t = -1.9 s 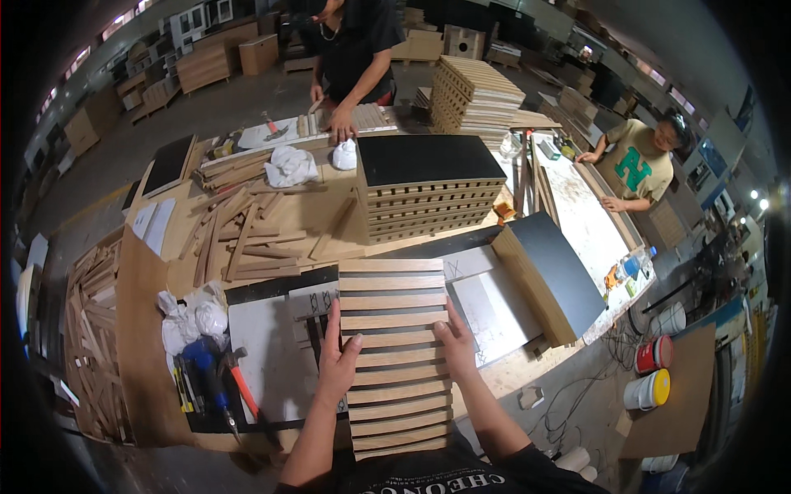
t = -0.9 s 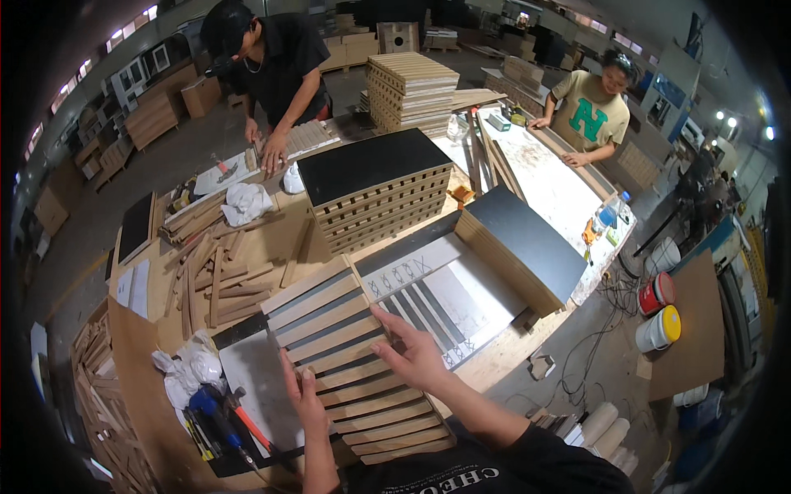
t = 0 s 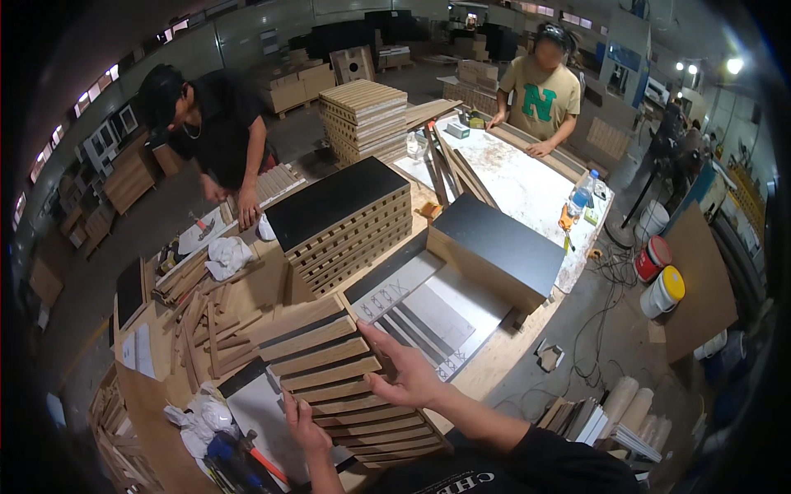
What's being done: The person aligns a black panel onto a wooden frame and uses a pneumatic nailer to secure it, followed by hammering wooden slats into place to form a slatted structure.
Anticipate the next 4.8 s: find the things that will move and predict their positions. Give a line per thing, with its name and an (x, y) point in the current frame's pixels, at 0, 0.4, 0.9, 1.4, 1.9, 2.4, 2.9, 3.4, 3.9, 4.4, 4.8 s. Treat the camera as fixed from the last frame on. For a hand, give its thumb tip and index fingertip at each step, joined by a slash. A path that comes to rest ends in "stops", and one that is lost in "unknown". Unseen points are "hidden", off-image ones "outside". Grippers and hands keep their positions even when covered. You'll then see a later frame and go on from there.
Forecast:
slatted wooden panel with black backing: (340, 389) (357, 376) (376, 376) (386, 372) (375, 388) (376, 382) (369, 389) (369, 388) (370, 389) (369, 391) (382, 381)
orange-handled claw hammer: (266, 463) (266, 463) (266, 463) (266, 463) (263, 449) (261, 404) (246, 409) (256, 402) (250, 408) (244, 396) (261, 438)
left hand: (306, 403)/(288, 381) (328, 400)/(281, 358) (361, 388)/(305, 332) (285, 405)/(264, 393) (277, 453)/(262, 449) (273, 412)/(250, 395) (262, 417)/(239, 399) (268, 413)/(244, 395) (264, 416)/(243, 399) (260, 401)/(239, 384) (262, 440)/(245, 428)
right hand: (374, 376)/(366, 320) (388, 317)/(387, 282) (402, 320)/(396, 292) (395, 321)/(389, 287) (377, 333)/(375, 303) (378, 327)/(377, 299) (370, 330)/(367, 300) (370, 332)/(368, 302) (369, 332)/(368, 302) (367, 333)/(366, 304) (391, 322)/(393, 295)

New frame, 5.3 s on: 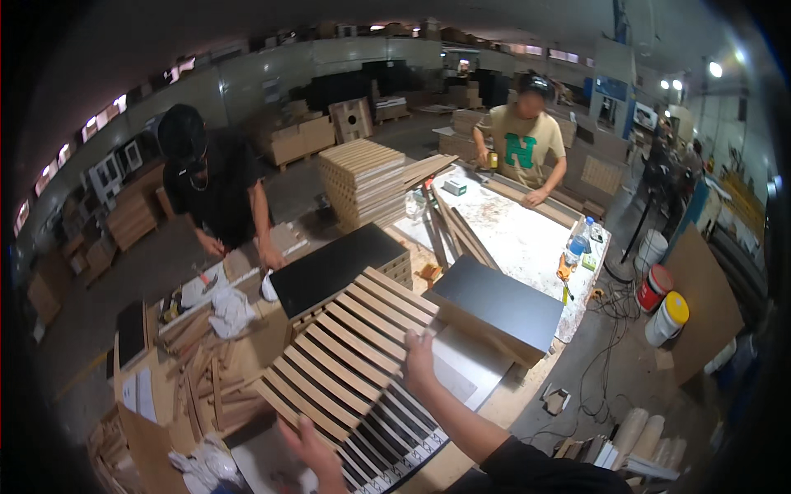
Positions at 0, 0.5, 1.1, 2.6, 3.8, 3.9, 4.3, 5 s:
slatted wooden panel with black backing: (346, 352) (329, 267) (337, 267) (336, 267) (335, 268) (339, 269) (331, 267) (331, 267)
left hand: (304, 421)/(285, 408) (271, 311)/(268, 307) (256, 318)/(258, 318) (286, 333)/(279, 326) (280, 329)/(277, 333) (278, 331)/(275, 332) (288, 389)/(275, 382) outside
right hand: (407, 331)/(410, 325) (401, 255)/(413, 247) (394, 263)/(397, 248) (400, 265)/(403, 250) (390, 264)/(394, 250) (392, 265)/(397, 251) (453, 328)/(467, 291) (461, 396)/(461, 401)

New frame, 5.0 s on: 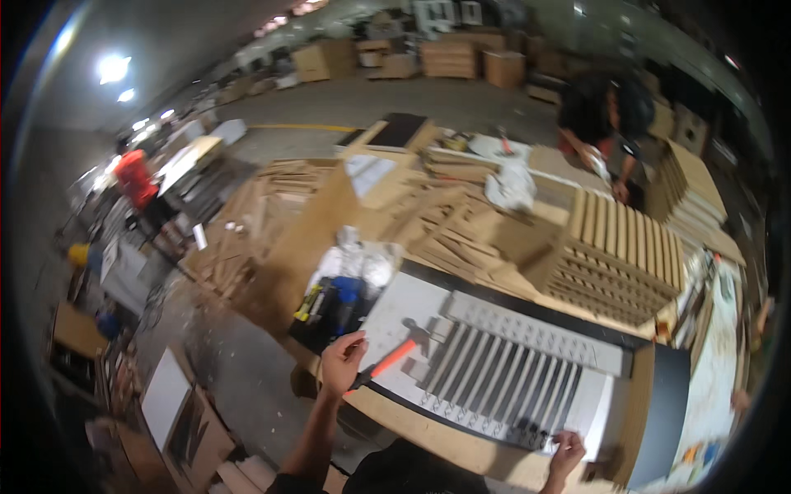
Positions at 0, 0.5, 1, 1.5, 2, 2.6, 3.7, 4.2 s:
bundle of wooden slats: hidden hidden hidden hidden (253, 169) (385, 348) (531, 444) (527, 434)
left hand: (366, 343)/(364, 333) (259, 258)/(253, 242) (298, 239)/(321, 201) (300, 235)/(309, 218) (252, 148)/(248, 140) (418, 314)/(427, 296) (467, 359)/(467, 348) (473, 372)/(472, 356)
right hand: (570, 432)/(564, 434) (531, 391)/(532, 392) (451, 416)/(458, 415) (440, 414)/(447, 411) (434, 404)/(441, 402) (363, 347)/(384, 329) (527, 447)/(524, 429) (518, 442)/(515, 424)

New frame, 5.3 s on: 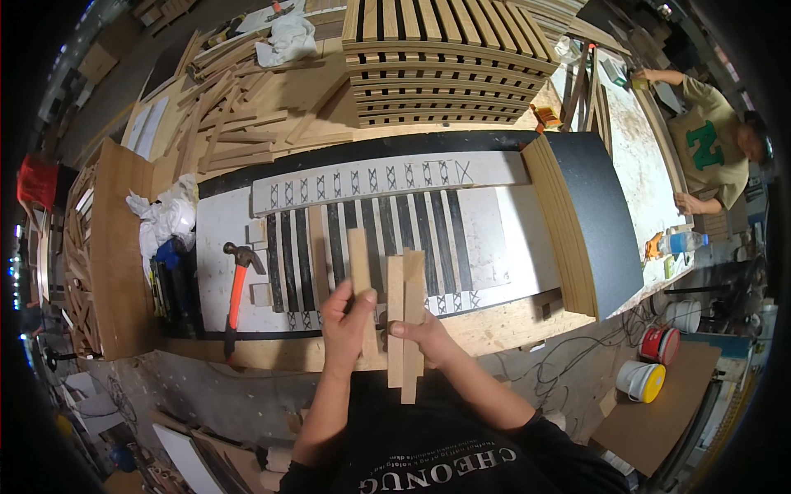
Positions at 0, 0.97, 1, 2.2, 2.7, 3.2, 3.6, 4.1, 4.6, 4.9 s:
bundle of wooden slats: (405, 321) (446, 319) (446, 319) (444, 314) (443, 310) (443, 309) (439, 313) (426, 315) (422, 310) (425, 307)
wooden slat: (362, 287) (334, 251) (333, 251) (337, 256) stops
wooden slat: hidden hidden hidden hidden hidden (331, 323) (303, 277) (304, 257) stops
left hand: (368, 291)/(370, 281) (340, 259)/(335, 243) (339, 257)/(336, 241) (363, 287)/(353, 263) (400, 303)/(395, 283) (353, 323)/(336, 311) (315, 307)/(304, 291) (327, 291)/(319, 271) (401, 335)/(394, 312) (404, 330)/(393, 306)
right hand: (391, 328)/(386, 306) (436, 325)/(427, 297) (435, 325)/(426, 298) (429, 313)/(428, 293) (430, 311)/(428, 294) (427, 308)/(424, 289) (432, 307)/(425, 298) (418, 314)/(410, 301) (408, 310)/(410, 290) (405, 306)/(412, 284)

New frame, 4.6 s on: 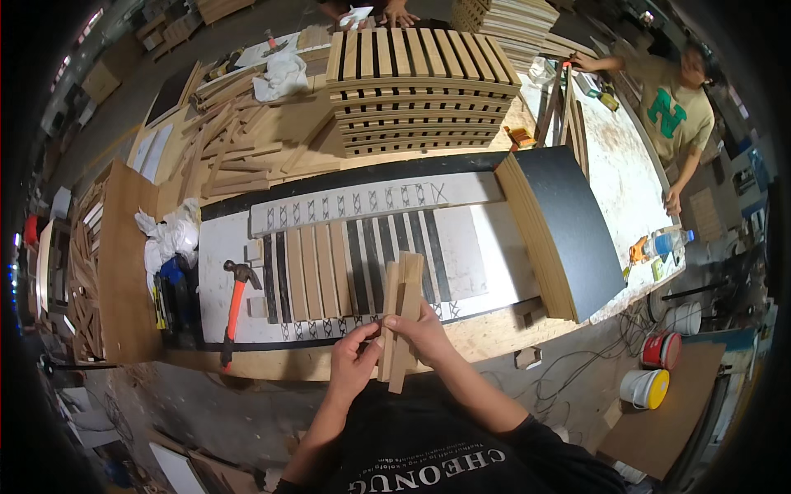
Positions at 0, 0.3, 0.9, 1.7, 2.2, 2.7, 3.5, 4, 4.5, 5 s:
bundle of wooden slats: (403, 319) (406, 316) (436, 318) (411, 294) (246, 369) (220, 424) (220, 382) (193, 446) (214, 422) (350, 373)
wooden slat: (389, 319) (388, 311) (352, 270) (360, 266) stops
left hand: (385, 342)/(378, 322) (388, 338)/(377, 316) (359, 285)/(346, 267) (399, 339)/(378, 308) (284, 424)/(264, 409) (266, 459)/(245, 445) outside unknown
right hand: (389, 317)/(392, 301) (387, 315)/(394, 296) (427, 308)/(426, 298) (402, 304)/(399, 290) (251, 385)/(253, 375) (226, 436)/(223, 429) (231, 410)/(224, 387) (207, 459)/(204, 455) (222, 441)/(217, 433) (334, 380)/(335, 346)

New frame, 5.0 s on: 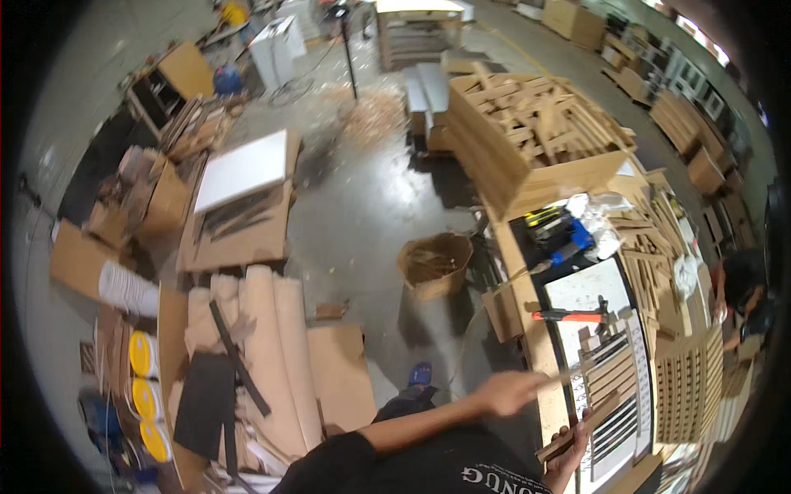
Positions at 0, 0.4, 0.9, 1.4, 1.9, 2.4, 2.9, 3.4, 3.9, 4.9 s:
bundle of wooden slats: (580, 427) (572, 448) outside outside outside outside outside outside outside (605, 472)
wooden slat: (560, 377) (492, 362) outside outside hidden outside outside outside (566, 430) (607, 397)
left hand: (534, 394)/(544, 377) (481, 388)/(484, 373) outside/(547, 493) outside outside outside outside outside (553, 441)/(567, 422) (594, 408)/(601, 400)
right hand: (582, 421)/(589, 410) (562, 448)/(571, 433) outside outside outside outside outside outside outside/(562, 486) (602, 471)/(605, 461)

